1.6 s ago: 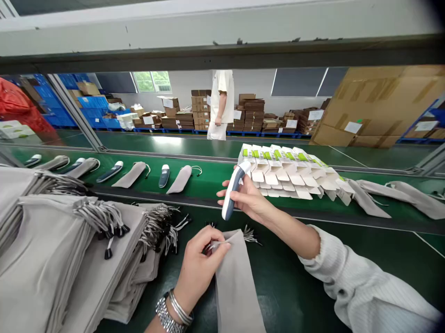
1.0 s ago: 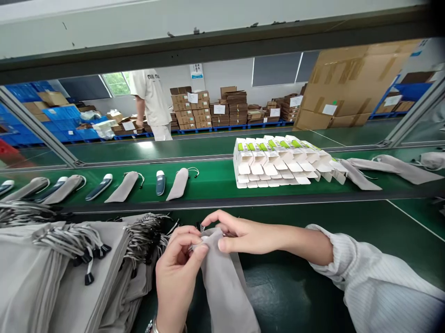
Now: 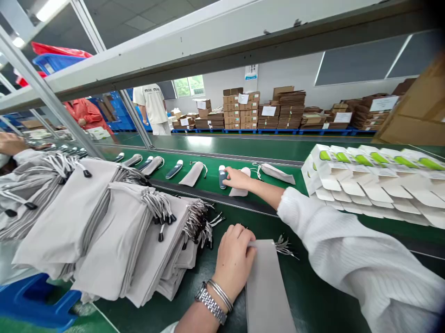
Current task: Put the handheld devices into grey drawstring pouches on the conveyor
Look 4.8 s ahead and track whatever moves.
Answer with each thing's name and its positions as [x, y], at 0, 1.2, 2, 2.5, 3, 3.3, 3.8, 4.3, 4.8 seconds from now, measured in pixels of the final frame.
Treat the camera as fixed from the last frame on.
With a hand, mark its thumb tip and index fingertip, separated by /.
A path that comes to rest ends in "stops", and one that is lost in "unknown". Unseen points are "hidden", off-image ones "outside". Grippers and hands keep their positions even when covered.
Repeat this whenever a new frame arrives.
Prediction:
blue and white handheld device: [222, 177] [262, 239] hidden hidden hidden hidden hidden hidden hidden
blue and white handheld device: [175, 168] [175, 168] [175, 168] [175, 168] [175, 168] [175, 168] [175, 168] [175, 168] [240, 181]
grey drawstring pouch: [268, 287] [279, 302] [297, 303] [295, 298] [335, 241] [318, 173] [428, 203] stops
left hand: [247, 248]/[255, 246] [260, 243]/[255, 244] [251, 243]/[251, 250] [241, 226]/[237, 237] [246, 231]/[247, 229] [259, 259]/[272, 246] [255, 253]/[265, 238] [249, 244]/[254, 251] [256, 241]/[258, 249]
right hand: [225, 182]/[226, 173] [269, 246]/[261, 240] [281, 235]/[283, 242] [282, 236]/[277, 234] [327, 191]/[316, 200] [306, 182]/[294, 173] [293, 205]/[286, 207] [256, 197]/[250, 193] [238, 185]/[243, 175]

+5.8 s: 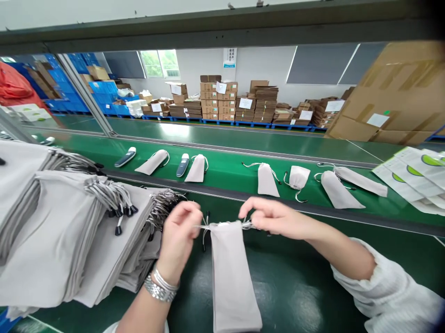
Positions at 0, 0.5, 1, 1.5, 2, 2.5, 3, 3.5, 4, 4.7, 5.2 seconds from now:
blue and white handheld device: [183, 165] [183, 165] [183, 165] [183, 165] [183, 165] [183, 165] [183, 165] [239, 171] [253, 185] hidden hidden
grey drawstring pouch: [233, 273] [273, 200] [391, 187] stops
grey drawstring pouch: hidden [232, 266] [232, 266] [232, 266] [232, 266] [232, 266] [232, 266] [235, 264] [238, 266] [241, 239] [304, 176]
left hand: [202, 212]/[196, 218] [223, 231]/[227, 228] [224, 236]/[231, 232] [225, 238]/[231, 234] [225, 239]/[232, 235] [226, 244]/[231, 237] [212, 221]/[219, 213] [212, 223]/[214, 223] [218, 224]/[218, 228] [186, 205]/[179, 211] [213, 224]/[216, 221]
right hand: [250, 223]/[242, 221] [299, 171]/[296, 170] [255, 193]/[246, 193] [252, 199]/[246, 198] [252, 200]/[246, 199] [250, 202]/[246, 200] [247, 194]/[242, 193] [233, 175]/[240, 169] [240, 178]/[248, 174] [258, 194]/[256, 195] [291, 150]/[291, 140]

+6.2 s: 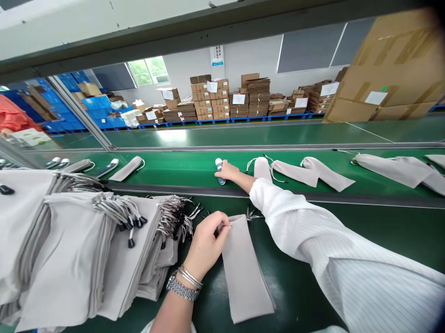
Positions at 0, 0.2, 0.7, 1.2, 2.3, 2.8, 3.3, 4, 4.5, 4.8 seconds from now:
blue and white handheld device: [220, 170] [220, 172] [228, 216] hidden hidden hidden hidden hidden hidden hidden
grey drawstring pouch: [247, 270] [247, 268] [244, 264] [262, 201] [441, 176] stops
thin stack of grey pouches: hidden hidden hidden [242, 263] [242, 263] [236, 264] [243, 274] [330, 268] [264, 247] [266, 248]
thick stack of grey pouches: [63, 259] [63, 259] [63, 259] [63, 259] [63, 259] [63, 259] [84, 253] [241, 239] [269, 292] [276, 295]
right hand: [216, 176]/[222, 167] [218, 176]/[222, 170] [232, 203]/[227, 211] [304, 148]/[294, 148] [240, 204]/[236, 204] [238, 228]/[233, 226] [240, 229]/[236, 227] [289, 228]/[286, 221] [246, 206]/[245, 206] [247, 212]/[240, 207]

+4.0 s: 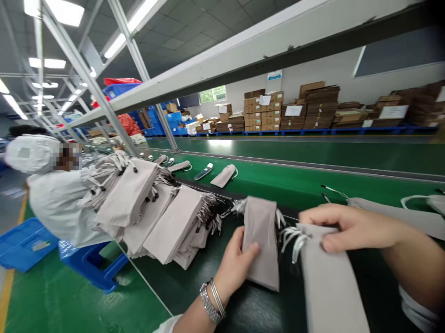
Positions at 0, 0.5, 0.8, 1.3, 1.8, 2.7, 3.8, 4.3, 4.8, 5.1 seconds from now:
blue and white handheld device: [203, 172] [203, 172] [203, 172] [203, 172] [203, 172] [203, 172] [203, 172] [263, 181] [275, 184] [281, 200]
thin stack of grey pouches: [332, 282] [281, 256] [284, 259] [271, 234] [340, 230] [300, 285] hidden hidden hidden hidden
thick stack of grey pouches: [261, 242] [281, 304] [287, 306] [252, 253] [265, 262] [275, 278] [289, 280] stops
grey drawstring pouch: hidden hidden hidden hidden hidden hidden [280, 264] [280, 277] [282, 277] [286, 280]
left hand: [257, 242]/[253, 229] [272, 278]/[273, 262] [278, 279]/[276, 263] [252, 233]/[247, 211] [261, 237]/[268, 230] [268, 230]/[266, 236] [274, 244]/[276, 217] [255, 226]/[259, 225] [258, 226]/[261, 232] [265, 227]/[266, 231]
right hand: [312, 247]/[314, 242] [275, 218]/[274, 218] [275, 225]/[269, 218] [277, 205]/[275, 201] [339, 192]/[336, 193] [274, 232]/[266, 228] unknown

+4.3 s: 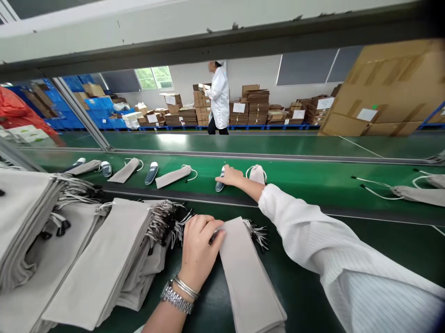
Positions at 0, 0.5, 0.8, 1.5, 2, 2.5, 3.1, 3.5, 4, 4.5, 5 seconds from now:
blue and white handheld device: [222, 178] [234, 180] [254, 198] hidden hidden hidden hidden hidden hidden hidden hidden
grey drawstring pouch: [249, 275] [252, 277] [257, 281] [264, 223] [284, 176] stops
grey drawstring pouch: hidden hidden hidden [238, 250] [238, 250] [238, 250] [238, 250] [238, 250] [238, 250] [238, 250] [249, 268]
left hand: [220, 229]/[223, 226] [222, 229]/[226, 235] [230, 229]/[231, 233] [203, 210]/[198, 204] [224, 228]/[230, 225] [225, 230]/[233, 229] [226, 237]/[233, 233] [220, 233]/[227, 232] [218, 237]/[222, 232] [221, 239]/[224, 233] [221, 233]/[226, 233]
right hand: [217, 180]/[223, 172] [227, 171]/[233, 163] [236, 196]/[237, 180] [295, 160]/[291, 160] [250, 177]/[243, 167] [240, 201]/[234, 203] [237, 206]/[233, 210] [237, 205]/[234, 209] [237, 205]/[234, 210] [237, 205]/[234, 209] [239, 195]/[234, 197]

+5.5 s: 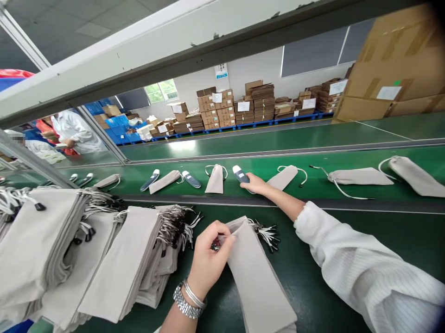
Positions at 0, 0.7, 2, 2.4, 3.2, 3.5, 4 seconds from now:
blue and white handheld device: [241, 178] [223, 219] hidden hidden hidden hidden hidden
blue and white handheld device: [191, 179] [191, 179] [191, 179] [191, 179] [243, 181] [243, 182] [246, 171]
grey drawstring pouch: [259, 276] [249, 270] [313, 177] stops
grey drawstring pouch: hidden hidden [255, 245] [263, 254] [250, 260] stops
left hand: [231, 236]/[229, 244] [221, 229]/[216, 233] [225, 234]/[224, 230] [215, 226]/[220, 228] [226, 237]/[231, 230] [222, 233]/[229, 230] [225, 233]/[228, 226]
right hand: [240, 184]/[243, 178] [223, 216]/[222, 224] [232, 210]/[242, 213] [235, 227]/[246, 230] [251, 187]/[252, 184] [251, 186]/[250, 181] [247, 172]/[247, 164]

